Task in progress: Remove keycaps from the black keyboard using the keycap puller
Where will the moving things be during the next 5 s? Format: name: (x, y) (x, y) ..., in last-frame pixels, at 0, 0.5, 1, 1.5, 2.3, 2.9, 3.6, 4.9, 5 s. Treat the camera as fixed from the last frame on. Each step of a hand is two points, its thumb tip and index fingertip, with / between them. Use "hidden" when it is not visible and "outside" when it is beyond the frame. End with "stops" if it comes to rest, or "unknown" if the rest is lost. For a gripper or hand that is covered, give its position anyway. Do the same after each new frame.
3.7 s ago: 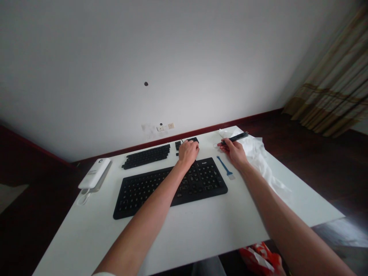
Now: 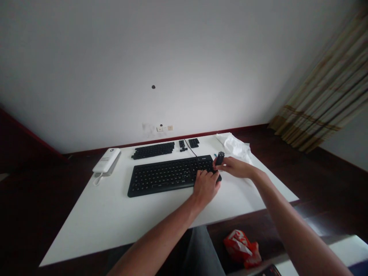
black keycap puller: (219, 160) (229, 159) (223, 160) (231, 161) (214, 157) (209, 155) (217, 156) (221, 156) (222, 156)
left hand: (221, 183)/(219, 174) (220, 182)/(219, 176) (215, 173)/(213, 170) (222, 176)/(214, 173) (219, 175)/(213, 172) stops
right hand: (215, 168)/(215, 169) (225, 167)/(219, 167) (218, 168)/(216, 169) stops

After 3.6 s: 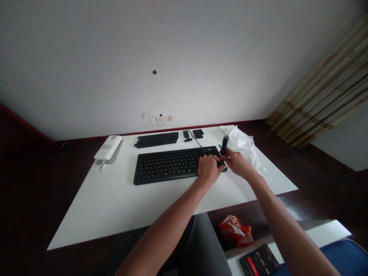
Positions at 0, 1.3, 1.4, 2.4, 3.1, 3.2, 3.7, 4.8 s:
black keycap puller: (224, 146) (228, 147) (230, 147) (233, 148) (227, 156) (231, 157) (241, 158) (238, 155)
left hand: (226, 165)/(219, 161) (225, 166)/(218, 159) (225, 166)/(218, 159) (227, 164)/(220, 162) (224, 164)/(219, 162) (225, 166)/(219, 163) (227, 167)/(221, 160) (221, 154)/(218, 154)
right hand: (223, 156)/(221, 155) (222, 158)/(221, 156) (222, 158)/(221, 156) (225, 154)/(224, 155) (222, 159)/(221, 159) (224, 160)/(223, 160) (230, 159)/(228, 158) (228, 155)/(226, 151)

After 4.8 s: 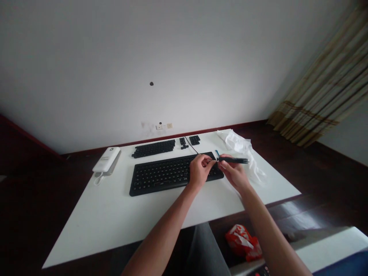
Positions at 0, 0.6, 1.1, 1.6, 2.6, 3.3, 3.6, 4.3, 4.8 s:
black keycap puller: (231, 160) (221, 160) (199, 149) (167, 152) (170, 155) (167, 151) (166, 152) (228, 165) (237, 167)
left hand: (214, 161)/(212, 161) (210, 157)/(207, 156) (197, 162)/(199, 148) (166, 149)/(169, 147) (171, 157)/(173, 149) (164, 150)/(167, 146) (168, 154)/(170, 149) (183, 165)/(184, 163) (221, 171)/(217, 167)
right hand: (221, 161)/(220, 157) (232, 164)/(228, 162) (198, 154)/(196, 151) (169, 153)/(164, 154) (172, 156)/(167, 155) (169, 161)/(171, 154) (169, 161)/(172, 155) (226, 169)/(231, 168) (235, 171)/(238, 170)

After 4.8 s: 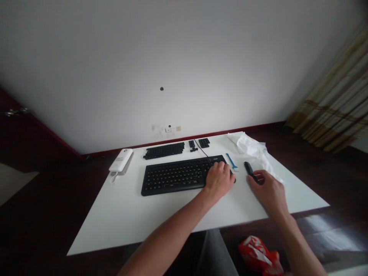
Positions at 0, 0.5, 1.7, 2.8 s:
left hand: (234, 175)/(228, 171) (234, 172)/(230, 170) (235, 170)/(229, 168) (234, 183)/(230, 161)

